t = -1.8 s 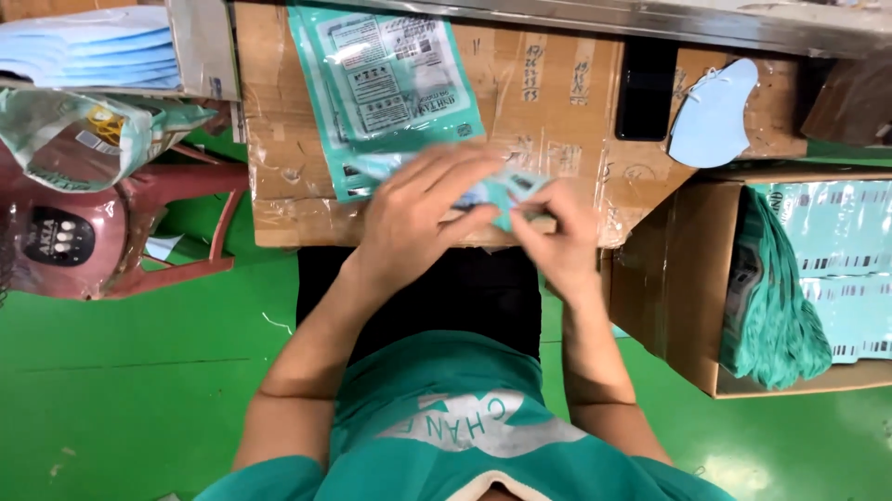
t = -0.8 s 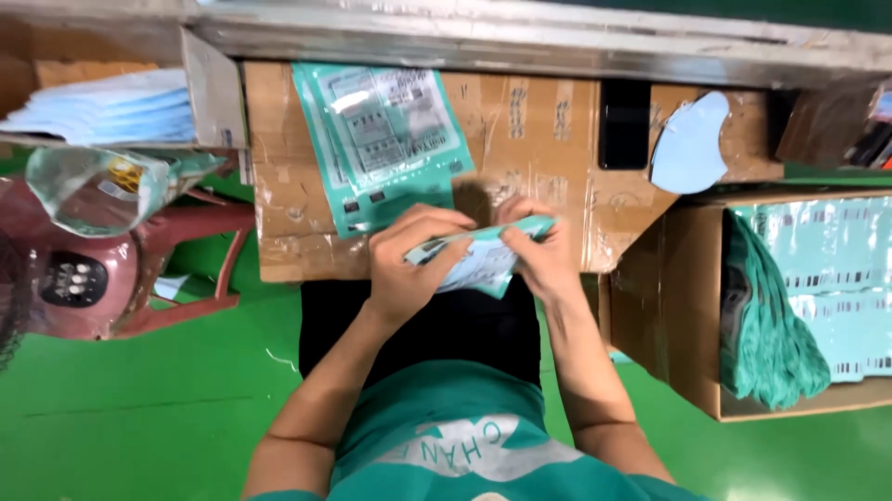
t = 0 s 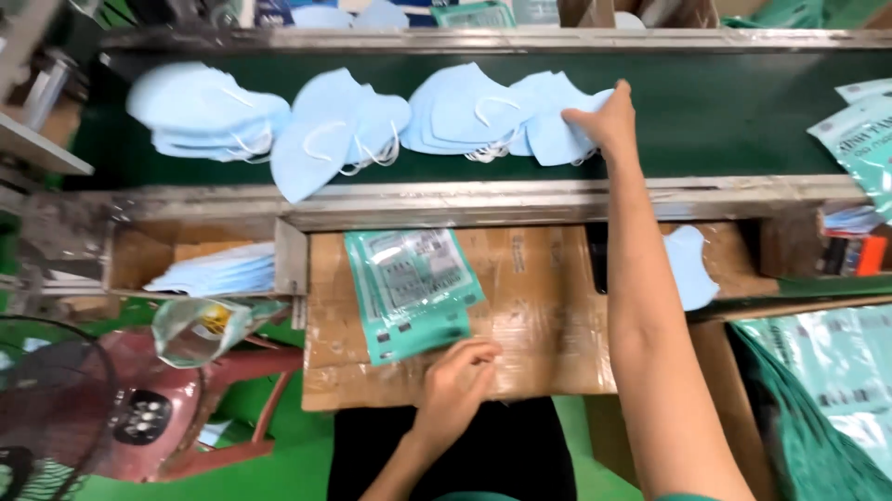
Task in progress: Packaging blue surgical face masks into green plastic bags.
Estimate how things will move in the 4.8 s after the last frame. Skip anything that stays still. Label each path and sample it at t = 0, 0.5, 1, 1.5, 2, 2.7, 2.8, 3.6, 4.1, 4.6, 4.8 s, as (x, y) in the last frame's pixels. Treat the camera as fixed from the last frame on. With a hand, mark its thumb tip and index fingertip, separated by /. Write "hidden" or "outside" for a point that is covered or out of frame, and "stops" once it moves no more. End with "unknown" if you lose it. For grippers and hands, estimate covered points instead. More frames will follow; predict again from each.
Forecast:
green plastic mask bag: (415, 271) (415, 271) (415, 271) (415, 271) (415, 271) (404, 282) (409, 285) (432, 290) (464, 313) (450, 343) (465, 364)
stack of blue face masks: (564, 120) (576, 288) (537, 342) (548, 359) (557, 323) (472, 339) (474, 351) (477, 328) (474, 317) (459, 345) (469, 366)
left hand: (492, 364)/(495, 347) (548, 317)/(560, 278) (523, 365)/(500, 302) (540, 384)/(514, 312) (477, 343)/(473, 319) (434, 322)/(435, 312) (438, 320)/(438, 311) (453, 333)/(436, 318) (509, 428)/(515, 408) (424, 353)/(421, 342) (421, 358)/(420, 345)
right hand: (578, 103)/(628, 81) (586, 313)/(617, 274) (528, 361)/(556, 301) (528, 375)/(578, 312) (575, 333)/(572, 317) (483, 325)/(480, 313) (484, 332)/(487, 324) (488, 334)/(496, 314) (504, 345)/(505, 337) (512, 335)/(525, 309) (523, 333)/(523, 321)

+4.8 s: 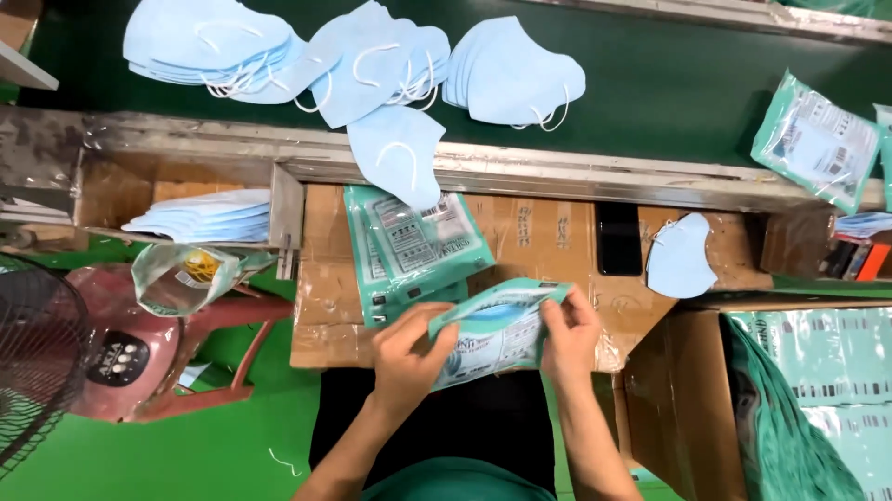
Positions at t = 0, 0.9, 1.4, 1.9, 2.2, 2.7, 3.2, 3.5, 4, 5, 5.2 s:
green plastic mask bag: (495, 331) (603, 260) hidden hidden hidden hidden hidden hidden hidden hidden hidden
green plastic mask bag: (425, 234) (425, 234) (425, 234) (425, 234) (425, 234) (425, 234) (425, 234) (425, 234) (425, 234) (409, 249) (399, 240)
stack of blue face masks: (492, 331) (606, 259) hidden hidden hidden hidden hidden hidden hidden hidden hidden
stack of blue face masks: (516, 75) (516, 75) (599, 89) (675, 160) (604, 257) (467, 304) (306, 348) (291, 331) (511, 312) (499, 286) (457, 290)
single blue face mask: (397, 153) (397, 153) (461, 109) hidden hidden hidden hidden hidden hidden hidden hidden
single blue face mask: hidden hidden hidden hidden hidden hidden (175, 208) (256, 242) hidden hidden hidden
left hand: (450, 322)/(449, 309) (468, 294)/(460, 249) (430, 166)/(432, 148) unknown
right hand: (543, 301)/(544, 289) (639, 263)/(647, 264) (606, 88)/(649, 53) (681, 181)/(705, 158) (614, 278)/(630, 233) (507, 297)/(524, 243) (197, 205)/(188, 195) (333, 233)/(325, 226) (516, 323)/(562, 270) (527, 276)/(530, 254) (484, 276)/(481, 262)

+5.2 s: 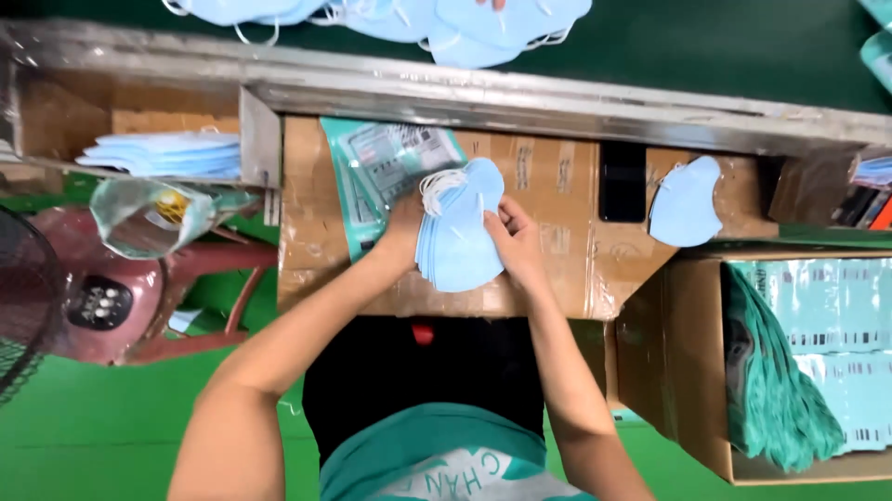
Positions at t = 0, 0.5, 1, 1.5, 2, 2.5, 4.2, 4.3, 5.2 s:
green plastic mask bag: (404, 164) (422, 162) (455, 189) (469, 202) (471, 268) (494, 291) hidden hidden hidden
stack of blue face masks: (461, 227) (469, 251) (483, 248) (477, 208) (480, 265) (495, 293) hidden hidden hidden
stack of blue face masks: hidden hidden hidden hidden hidden hidden hidden outside (556, 218)
single blue face mask: hidden hidden hidden hidden hidden hidden (402, 192) (401, 181) (552, 240)
left hand: (450, 214)/(438, 187) (424, 218)/(426, 206) (454, 249)/(442, 218) (491, 285)/(492, 263) (462, 278)/(462, 262) (464, 282)/(462, 274) (386, 230)/(381, 213) (382, 227)/(377, 208) (457, 248)/(502, 213)
right hand: (489, 215)/(486, 199) (482, 240)/(489, 227) (498, 238)/(518, 210) (497, 248)/(491, 236) (510, 271)/(519, 251) (530, 259)/(532, 258) unknown

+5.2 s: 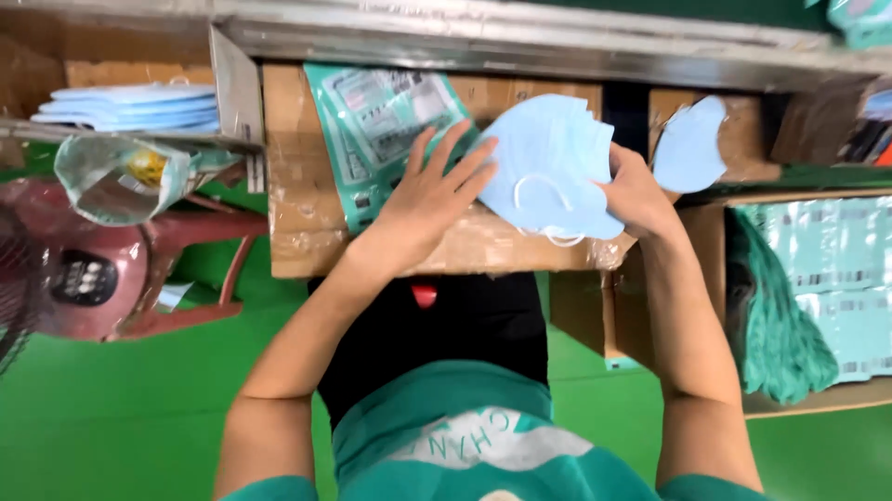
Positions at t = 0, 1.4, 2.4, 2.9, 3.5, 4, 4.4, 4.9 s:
green plastic mask bag: (397, 114) (397, 114) (409, 100) (393, 94) (429, 144) (454, 121) (465, 137) (460, 191)
stack of blue face masks: (551, 164) (535, 222) (501, 180) (439, 170) (484, 206) (471, 187) (467, 147) (469, 201)
left hand: (446, 198)/(494, 159) (523, 237)/(512, 162) (419, 157)/(429, 135) (423, 152)/(424, 126) (470, 204)/(466, 194) (448, 199)/(435, 179) (492, 231)/(491, 215) (440, 213)/(441, 195)
right hand: (567, 176)/(569, 145) (508, 238)/(565, 169) (536, 167)/(530, 148) (464, 157)/(462, 142) (483, 187)/(494, 166) (481, 180)/(509, 151) (491, 193)/(487, 184) (503, 211)/(514, 188)

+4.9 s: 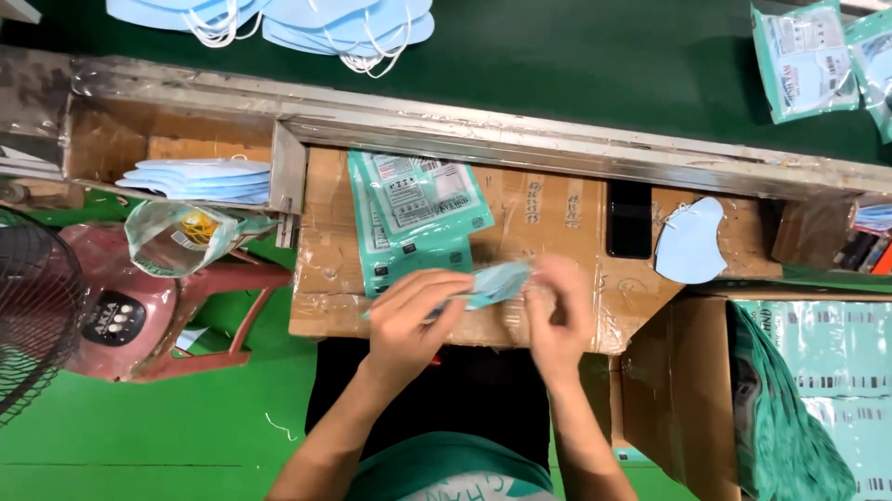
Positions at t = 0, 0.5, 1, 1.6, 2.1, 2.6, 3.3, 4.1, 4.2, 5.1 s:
green plastic mask bag: (481, 288) (492, 312) (483, 306) (736, 139) hidden hidden hidden hidden hidden hidden
green plastic mask bag: (429, 195) (429, 195) (429, 195) (429, 195) (429, 195) (429, 195) (429, 195) (419, 190) (418, 189) (447, 254)
stack of blue face masks: (485, 287) (494, 315) (485, 309) (736, 142) hidden hidden hidden hidden hidden hidden
stack of blue face masks: (348, 22) (348, 22) (348, 22) (348, 22) (538, 64) (570, 284) (564, 277) (476, 241) (474, 243) (491, 292)
left hand: (460, 298)/(461, 283) (456, 296)/(453, 290) (469, 298)/(462, 291) (446, 130)/(436, 53) (545, 88)/(555, 71) (549, 319)/(539, 237) (540, 300)/(529, 247) (455, 231)/(454, 207) (454, 230)/(449, 206) (475, 298)/(478, 285)
right hand: (515, 296)/(526, 276) (540, 283)/(544, 283) (509, 293)/(515, 287) (749, 211)/(750, 198) (631, 225)/(658, 195) (560, 307)/(600, 252) (571, 296)/(578, 274) (506, 231)/(498, 215) (504, 229)/(495, 214) (503, 279)/(515, 263)

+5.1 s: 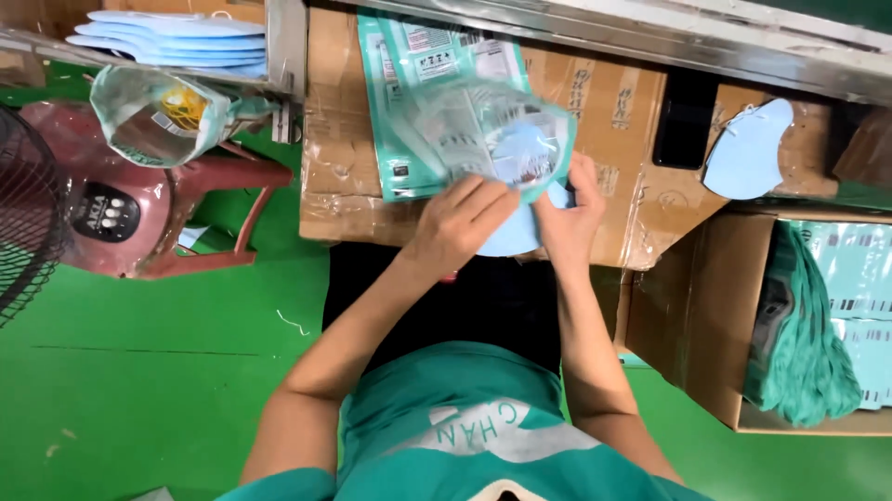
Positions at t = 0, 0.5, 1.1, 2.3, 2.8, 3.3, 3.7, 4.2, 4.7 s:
green plastic mask bag: (488, 136) (480, 99) (447, 159) (502, 248) (640, 107) outside stops
stack of blue face masks: (519, 195) (495, 176) (452, 162) (506, 249) (630, 114) outside stops
stack of blue face masks: hidden hidden hidden hidden outside outside (603, 183) (595, 186) (601, 198)
left hand: (497, 202)/(504, 185) (466, 185)/(457, 162) (486, 270)/(489, 248) (496, 247)/(489, 232) (422, 64)/(401, 4) outside (579, 200)/(628, 173) (557, 214)/(572, 143) (570, 228)/(568, 133)
right hand: (529, 181)/(544, 163) (510, 175)/(537, 145) (502, 190)/(513, 167) (545, 228)/(549, 227) (646, 149)/(662, 129) (593, 149)/(587, 124) (602, 185)/(633, 145) (575, 215)/(649, 146) (572, 212)/(648, 150)

